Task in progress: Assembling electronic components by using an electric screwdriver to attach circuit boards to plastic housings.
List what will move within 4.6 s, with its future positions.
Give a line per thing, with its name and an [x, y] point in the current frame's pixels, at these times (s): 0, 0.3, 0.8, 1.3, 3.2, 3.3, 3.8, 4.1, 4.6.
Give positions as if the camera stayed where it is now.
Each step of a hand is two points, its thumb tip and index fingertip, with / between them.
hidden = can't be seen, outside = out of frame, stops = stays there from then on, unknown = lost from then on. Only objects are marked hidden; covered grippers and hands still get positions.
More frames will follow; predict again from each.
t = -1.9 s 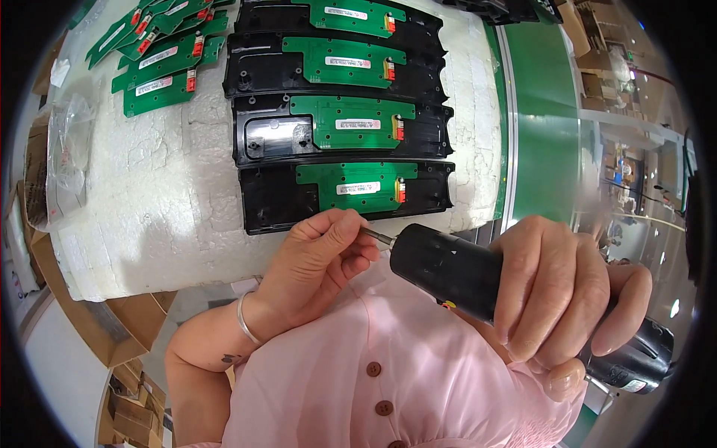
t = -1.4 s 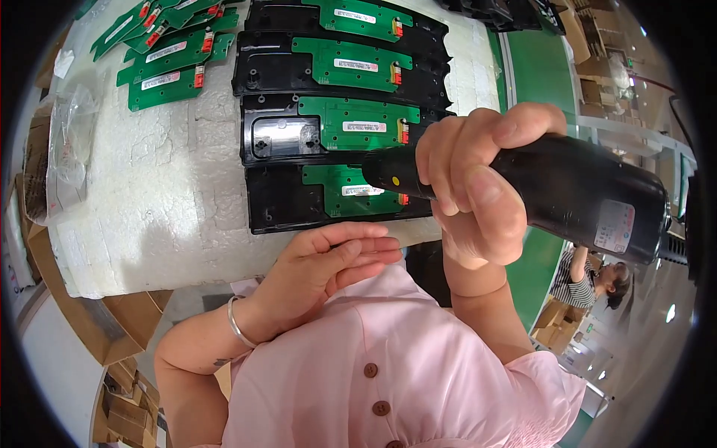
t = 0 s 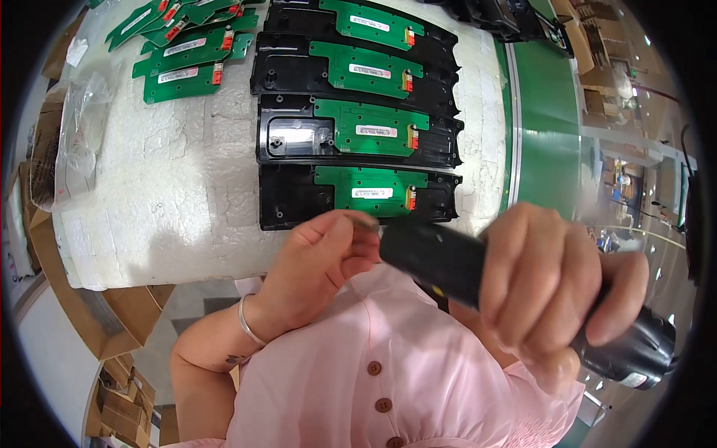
black electric screwdriver: [521, 291] [502, 188] [476, 192] [585, 119] [509, 142] stops
left hand: [354, 223]/[372, 222] [387, 231]/[407, 221] [384, 217]/[406, 212] [330, 216]/[348, 234] [570, 367]/[562, 332] [574, 369]/[555, 330] [585, 371]/[557, 332] [563, 371]/[552, 352] [519, 427]/[494, 402]
right hand: [518, 387]/[593, 324] [415, 192]/[454, 122] [351, 192]/[409, 129] [580, 103]/[570, 65] [536, 219]/[542, 201] [535, 224]/[542, 205] [537, 231]/[545, 212] [533, 234]/[542, 222] [544, 209]/[548, 211]

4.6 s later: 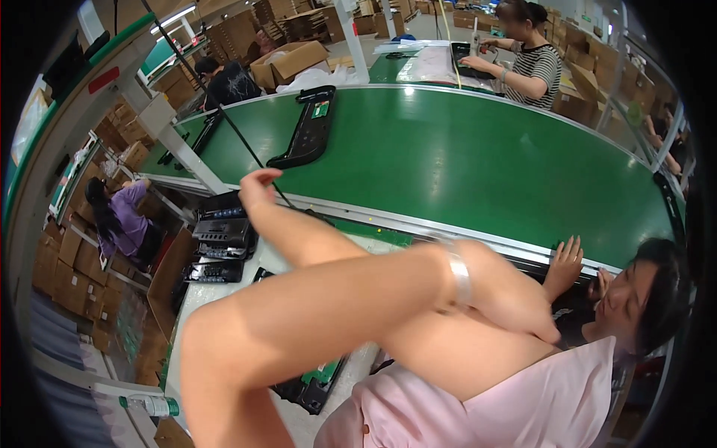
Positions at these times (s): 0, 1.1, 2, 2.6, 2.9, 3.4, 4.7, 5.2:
black housing with green circuit board: [253, 320] [253, 320] [253, 320] [253, 320] [253, 320] [253, 320] [257, 352] [317, 363]
left hand: [563, 328]/[520, 341] [407, 286]/[354, 317] [404, 300]/[390, 298] [262, 347]/[240, 315] [339, 402]/[313, 377] [272, 372]/[254, 357] [258, 390]/[212, 373] [301, 406]/[279, 366]
right hand: [407, 178]/[411, 170] [318, 167]/[308, 162] [497, 184]/[500, 183] [284, 314]/[277, 307] [370, 337]/[346, 338] [300, 314]/[286, 307] [287, 347]/[249, 332] [335, 375]/[305, 358]

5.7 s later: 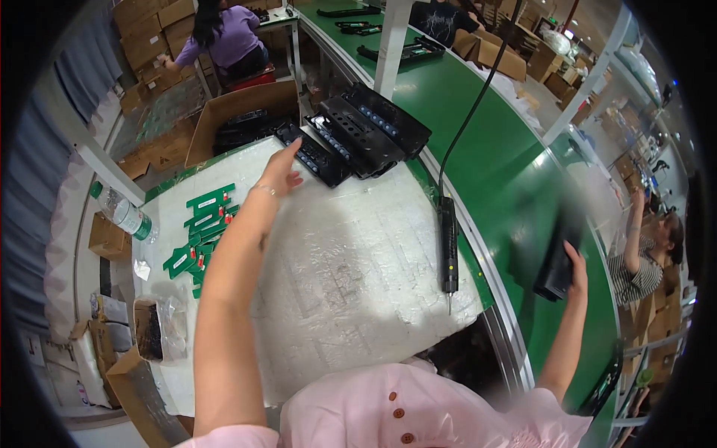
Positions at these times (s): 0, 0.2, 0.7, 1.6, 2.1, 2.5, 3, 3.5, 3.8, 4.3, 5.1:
black housing with green circuit board: [559, 255] [585, 305] [575, 360] stops
black plastic housing: [361, 137] [361, 137] [355, 138] [346, 141] [331, 147] [348, 178] [352, 208] [406, 260] [434, 262] [345, 265] [340, 263]
black plastic housing: [314, 155] [309, 158] [308, 162] [304, 169] [304, 152] [314, 157] [312, 186] [309, 242] [331, 305] [357, 335] [339, 328]
black plastic housing: hidden hidden hidden hidden hidden [288, 154] [283, 190] [291, 244] [346, 274] [356, 305] [353, 307]
black button strip: hidden hidden hidden hidden hidden hidden [309, 197] [308, 267] [308, 321] [322, 333] [354, 358]
left hand: [300, 140]/[296, 153] [327, 144]/[307, 148] [310, 149]/[318, 151] [300, 164]/[300, 164] [300, 140]/[297, 144] [300, 137]/[301, 143] [300, 161]/[295, 166] [299, 224]/[300, 225] [322, 290]/[320, 286] [324, 332]/[327, 323] [326, 320]/[330, 312]
right hand: [566, 245]/[561, 241] [591, 297]/[583, 297] [560, 253]/[573, 243] [345, 170]/[371, 131] [326, 150]/[339, 137] [347, 148]/[325, 153] [345, 171]/[326, 181] [410, 258]/[406, 248] [446, 266]/[441, 252] [351, 252]/[342, 232] [375, 358]/[368, 350]

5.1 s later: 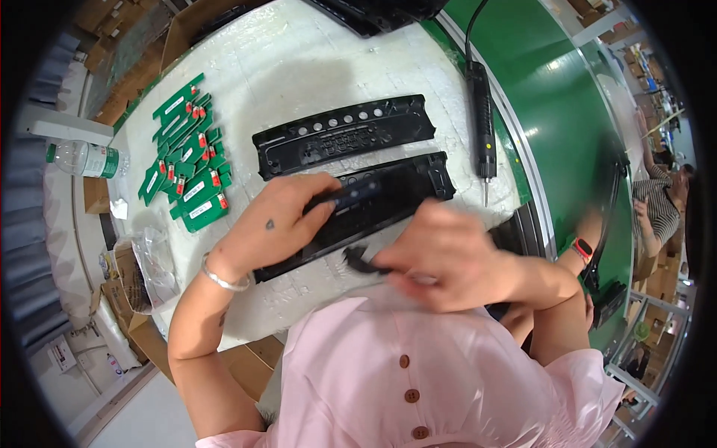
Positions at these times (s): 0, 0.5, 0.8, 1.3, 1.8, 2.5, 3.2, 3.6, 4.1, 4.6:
black plastic housing: [344, 137] [344, 137] [344, 137] [344, 137] [344, 137] [337, 134] [341, 134] [348, 153] stops
black plastic housing: [347, 218] [379, 249] stops
black plastic housing: [364, 188] [366, 186] [366, 206] stops
black button strip: [370, 263] [411, 86] [382, 106] [368, 121] [363, 94] [329, 114] [335, 114] [337, 126] [339, 142] [339, 142]
black plastic housing: outside outside outside outside outside outside outside outside outside [316, 26]
left hand: [329, 210]/[334, 198] [359, 224]/[345, 177] [331, 160]/[342, 147] [323, 126]/[329, 108] [321, 137]/[332, 108] [301, 126]/[298, 123] [300, 134]/[308, 120] [319, 146]/[319, 136] [316, 127]/[318, 116] [297, 20]/[307, 22]
right hand: [399, 262]/[389, 250] [425, 111]/[423, 95] [413, 128]/[404, 110] [408, 148]/[388, 112] [361, 119]/[349, 101] [363, 111]/[358, 102] [374, 120]/[362, 110] [369, 58]/[363, 46] outside [326, 45]/[333, 22]

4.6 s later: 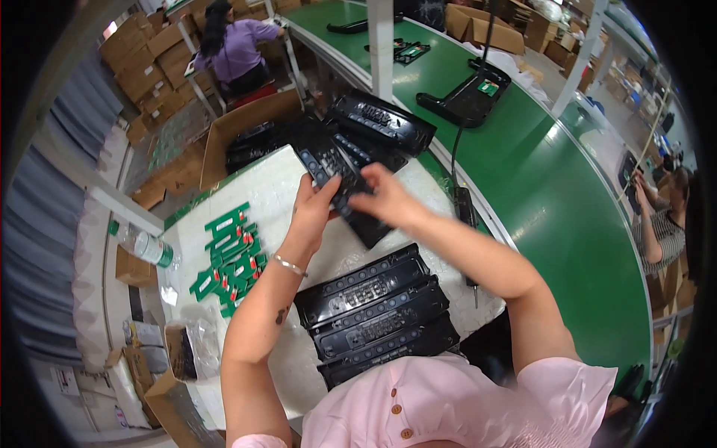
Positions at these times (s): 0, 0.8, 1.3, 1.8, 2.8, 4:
black plastic housing: [342, 185] [363, 248] [371, 238] [364, 245] [337, 257] [335, 261]
large black panel with circuit board: [470, 95] [487, 102] [593, 239] [599, 303] hidden hidden
left hand: [328, 178]/[335, 176] [354, 245]/[356, 233] [360, 259]/[359, 227] [326, 270]/[320, 241] [296, 328]/[284, 300] [210, 305]/[214, 302]
right hand: [350, 199]/[354, 176] [466, 133]/[467, 131] [521, 215]/[521, 213] [524, 236]/[524, 232] [423, 248]/[410, 233] [216, 293]/[212, 274]

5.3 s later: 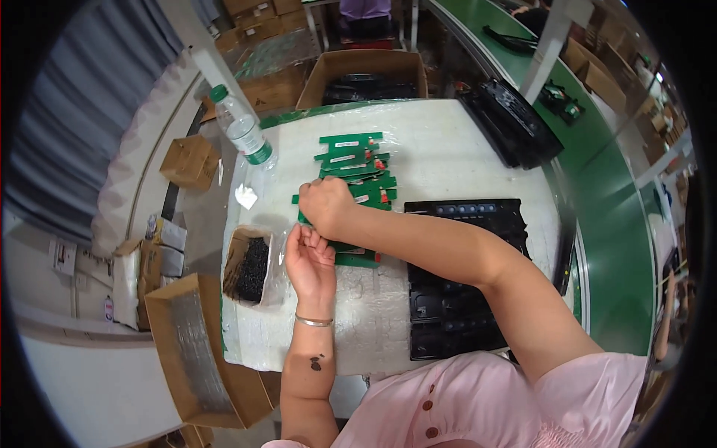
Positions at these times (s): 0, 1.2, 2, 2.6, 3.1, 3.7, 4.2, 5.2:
green circuit board: [351, 143] [347, 146] [463, 215] [462, 217] [461, 218] [471, 212] stops
green circuit board: hidden [320, 232] [376, 208] [392, 220] [389, 222] [441, 230] [494, 234] [470, 255]
bunch of green circuit boards: [330, 207] [343, 249] [391, 247] [406, 257] [402, 259] [445, 268] [403, 271] [398, 280]
left hand: [296, 226]/[305, 236] [322, 228]/[340, 213] [359, 208]/[395, 201] [380, 222]/[406, 212] [376, 223]/[401, 214] [439, 235]/[439, 221] [390, 253]/[399, 233] [385, 263]/[396, 246]
right hand: [318, 213]/[316, 201] [350, 171]/[344, 151] [482, 228]/[477, 209] [493, 225]/[489, 215] [493, 226]/[490, 216] [471, 266]/[475, 241] [521, 254]/[515, 230] [502, 263]/[499, 251]

